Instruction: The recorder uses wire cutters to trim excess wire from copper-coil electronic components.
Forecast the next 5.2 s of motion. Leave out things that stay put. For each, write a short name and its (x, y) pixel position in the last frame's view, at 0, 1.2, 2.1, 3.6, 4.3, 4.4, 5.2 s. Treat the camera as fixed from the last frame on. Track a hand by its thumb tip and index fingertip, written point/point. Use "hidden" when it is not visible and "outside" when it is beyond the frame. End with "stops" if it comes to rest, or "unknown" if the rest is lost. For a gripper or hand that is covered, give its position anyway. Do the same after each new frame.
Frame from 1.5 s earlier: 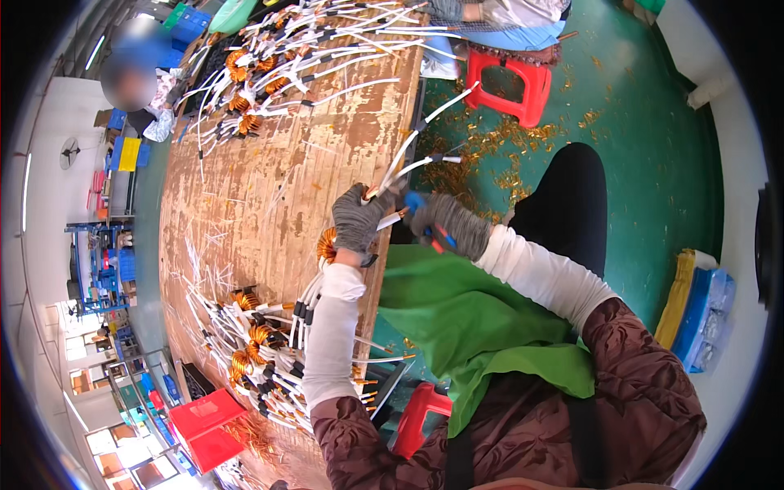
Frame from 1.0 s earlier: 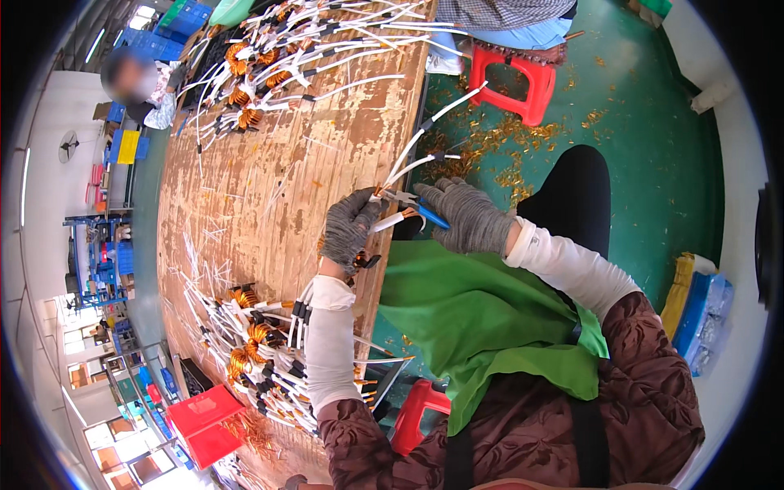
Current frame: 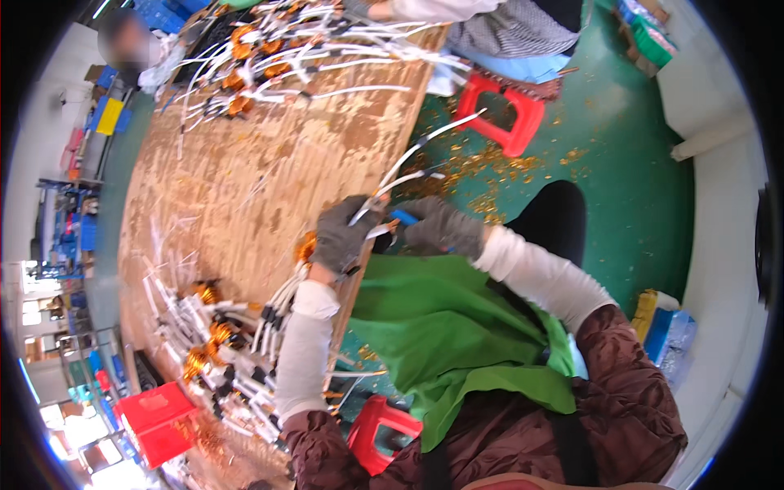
blue-handled wire cutters: (399, 217) (466, 195) (378, 206) (473, 241) (473, 241) (472, 240) (475, 187)
copper coil with white leads: (310, 249) (306, 262) (300, 265) (110, 200) (262, 253) (262, 253) (282, 234)
left hand: (375, 212)/(373, 210) (390, 217)/(369, 223) (364, 223)/(364, 218) (113, 206)/(119, 179) (295, 289)/(299, 282) (296, 281)/(299, 274) (349, 179)/(352, 171)
right hand: (395, 240)/(387, 236) (455, 195)/(450, 185) (376, 220)/(377, 215) (468, 245)/(466, 240) (468, 254)/(464, 247) (468, 254)/(464, 247) (479, 208)/(475, 180)

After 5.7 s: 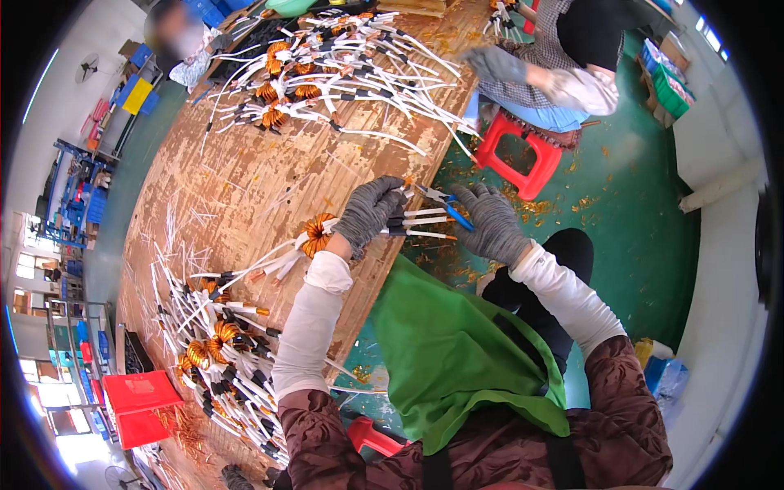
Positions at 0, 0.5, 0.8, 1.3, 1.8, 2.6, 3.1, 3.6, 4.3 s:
blue-handled wire cutters: (447, 205) (431, 204) (426, 201) (432, 189) (473, 199) (477, 202) (459, 195) (426, 205) (420, 208)
left hand: (401, 194)/(407, 188) (401, 193)/(407, 187) (396, 191)/(402, 188) (402, 197)/(409, 193) (436, 216)/(416, 209) (397, 192)/(397, 184) (396, 193)/(399, 189) (395, 200)/(396, 192) (390, 199)/(393, 195)
right hand: (466, 227)/(460, 186) (447, 217)/(442, 181) (438, 228)/(429, 203) (451, 200)/(431, 171) (469, 227)/(459, 200) (485, 224)/(482, 182) (481, 216)/(467, 174) (446, 223)/(434, 184) (435, 232)/(420, 209)

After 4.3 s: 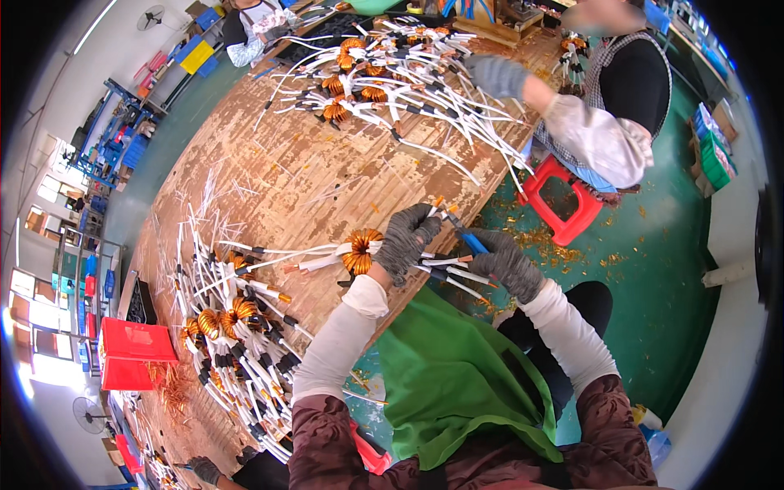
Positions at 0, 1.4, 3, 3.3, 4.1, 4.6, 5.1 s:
blue-handled wire cutters: (466, 236) (524, 243) (476, 246) (475, 240) (481, 245) (481, 246) (490, 257)
copper coil with white leads: (363, 251) (370, 258) (351, 265) (366, 255) (370, 257) stops
left hand: (439, 221)/(442, 217) (471, 242)/(463, 231) (429, 240)/(436, 232) (442, 234)/(447, 227) (452, 237)/(454, 225) (462, 242)/(462, 235) (481, 249)/(459, 244)
right hand: (474, 263)/(464, 238) (519, 260)/(517, 240) (488, 262)/(482, 228) (489, 256)/(482, 221) (488, 267)/(480, 232) (490, 267)/(478, 234) (495, 289)/(482, 256)

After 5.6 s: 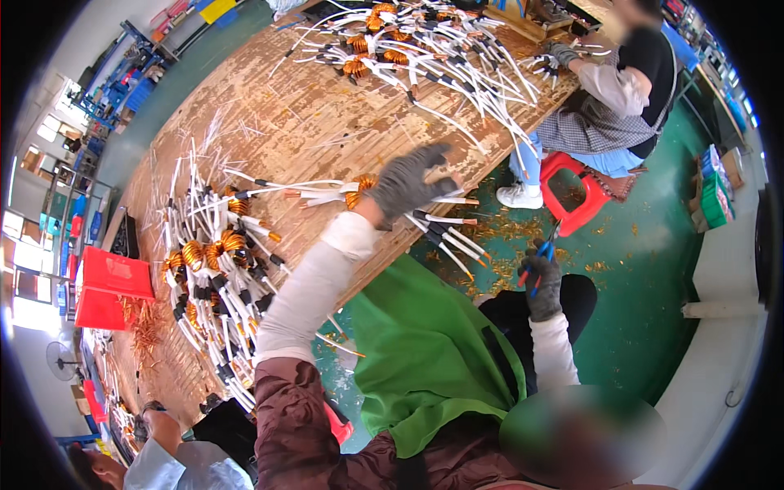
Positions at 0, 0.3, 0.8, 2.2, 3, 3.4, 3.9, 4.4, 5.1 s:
blue-handled wire cutters: (544, 251) (516, 289) (496, 298) (495, 299) (493, 270) (481, 238) (478, 231) (482, 234) (477, 247)
copper coil with white leads: (361, 196) (369, 201) (365, 196) (311, 238) (343, 221) stops
left hand: (455, 187)/(445, 153) (349, 227)/(352, 181) (338, 197)/(339, 184) (393, 231)/(401, 212) (448, 206)/(449, 197) (456, 210)/(461, 202) (461, 208)/(462, 200) (461, 208)/(463, 208) (470, 236)/(462, 209)
right hand: (537, 256)/(538, 244) (511, 288)/(512, 281) (489, 296)/(492, 293) (487, 301)/(488, 297) (489, 283)/(498, 258) (480, 255)/(490, 222) (483, 246)/(488, 212) (485, 248)/(486, 214) (479, 269)/(471, 248)

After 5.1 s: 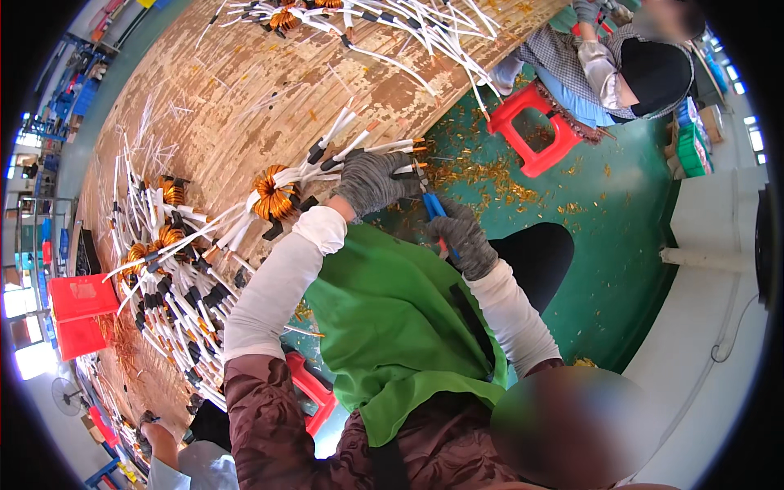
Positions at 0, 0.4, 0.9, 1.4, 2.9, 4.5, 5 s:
blue-handled wire cutters: (430, 202) (430, 214) (486, 216) (438, 192) (440, 210) (433, 192) (450, 183)
left hand: (421, 191)/(410, 160) (424, 200)/(404, 174) (402, 151)/(403, 142) (404, 158)/(405, 149) (431, 196)/(423, 166) (413, 163)/(415, 155) (419, 172)/(424, 173)
right hand: (433, 228)/(423, 203) (430, 237)/(421, 210) (474, 229)/(480, 206) (442, 209)/(447, 170) (441, 235)/(430, 199) (439, 207)/(439, 171) (452, 192)/(452, 153)

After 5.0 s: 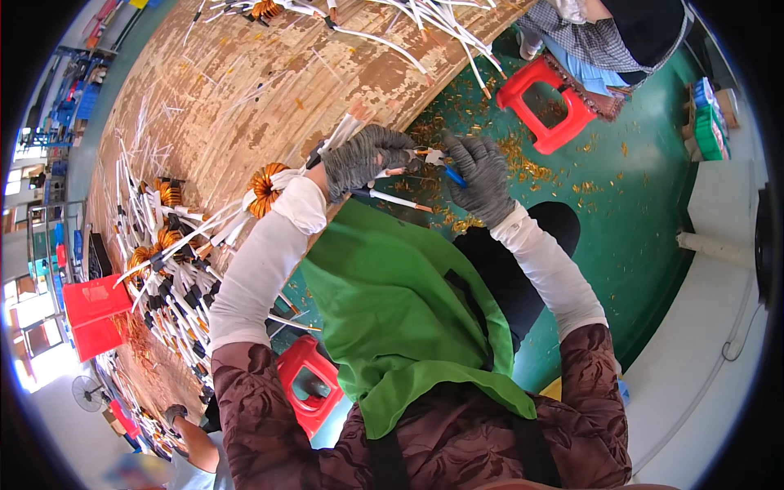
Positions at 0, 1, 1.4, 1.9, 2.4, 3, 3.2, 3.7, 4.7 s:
blue-handled wire cutters: (447, 167) (496, 186) (477, 218) (466, 224) (468, 233) (462, 226) (487, 188) (425, 95) (419, 99)
copper coil with white leads: (271, 191) (269, 190) (263, 205) (279, 201) outside outside outside outside outside
left hand: (411, 157)/(418, 157) (434, 176)/(414, 160) (356, 229)/(351, 167) (305, 216)/(310, 173) outside (258, 147)/(265, 116) (242, 134)/(254, 104) outside (261, 0)/outside
right hand: (451, 176)/(448, 134) (486, 197)/(487, 177) (470, 220)/(472, 215) (464, 226)/(467, 225) (460, 232)/(461, 228) (462, 220)/(457, 219) (474, 192)/(480, 177) (422, 102)/(429, 77) (427, 92)/(432, 71)

